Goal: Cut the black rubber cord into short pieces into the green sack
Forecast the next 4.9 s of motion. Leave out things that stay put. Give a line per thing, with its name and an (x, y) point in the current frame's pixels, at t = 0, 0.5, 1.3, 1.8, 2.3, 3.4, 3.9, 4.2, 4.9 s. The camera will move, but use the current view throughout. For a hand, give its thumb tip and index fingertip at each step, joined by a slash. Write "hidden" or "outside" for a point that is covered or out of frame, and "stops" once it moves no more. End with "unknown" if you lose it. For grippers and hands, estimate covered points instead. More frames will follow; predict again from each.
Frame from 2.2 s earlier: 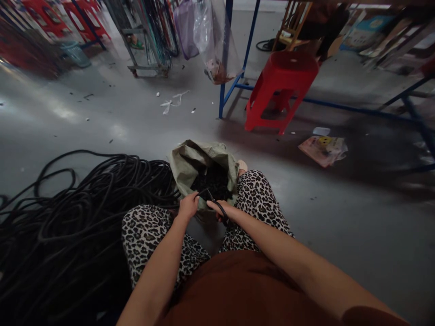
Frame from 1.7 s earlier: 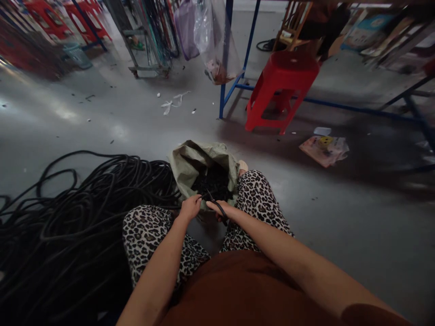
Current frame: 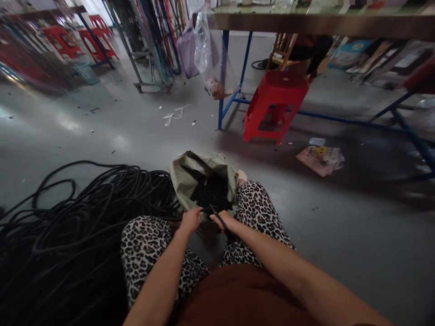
long black rubber cord: (203, 210) (199, 207) (202, 207) (198, 198) (195, 194) (210, 199) (210, 202) (210, 206) (210, 206)
left hand: (201, 213)/(203, 209) (199, 209)/(199, 205) (203, 210)/(203, 205) (196, 202)/(197, 201) (196, 196)/(197, 198) (210, 200)/(211, 202) (210, 203)/(212, 205) (210, 207)/(212, 208) (209, 207)/(210, 207)
right hand: (210, 216)/(215, 224) (209, 212)/(213, 220) (207, 215)/(210, 221) (212, 217)/(216, 221) (216, 219)/(222, 215) unknown

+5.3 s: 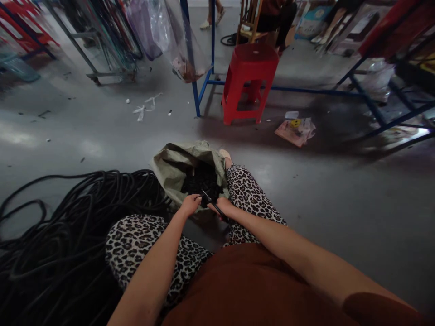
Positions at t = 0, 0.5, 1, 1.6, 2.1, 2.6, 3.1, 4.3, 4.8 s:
left hand: (201, 198)/(203, 198) (199, 202)/(201, 206) (199, 205)/(200, 209) (197, 198)/(199, 197) (200, 199)/(202, 198) stops

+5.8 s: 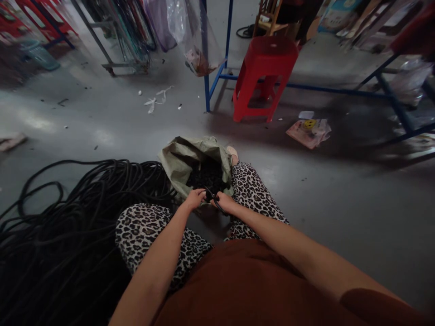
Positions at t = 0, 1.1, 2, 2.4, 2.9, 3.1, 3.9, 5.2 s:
left hand: (205, 193)/(208, 191) (201, 199)/(203, 200) (202, 194)/(203, 191) (203, 195)/(205, 192) (204, 195)/(206, 192) (202, 197)/(204, 192) (198, 196)/(198, 192) unknown

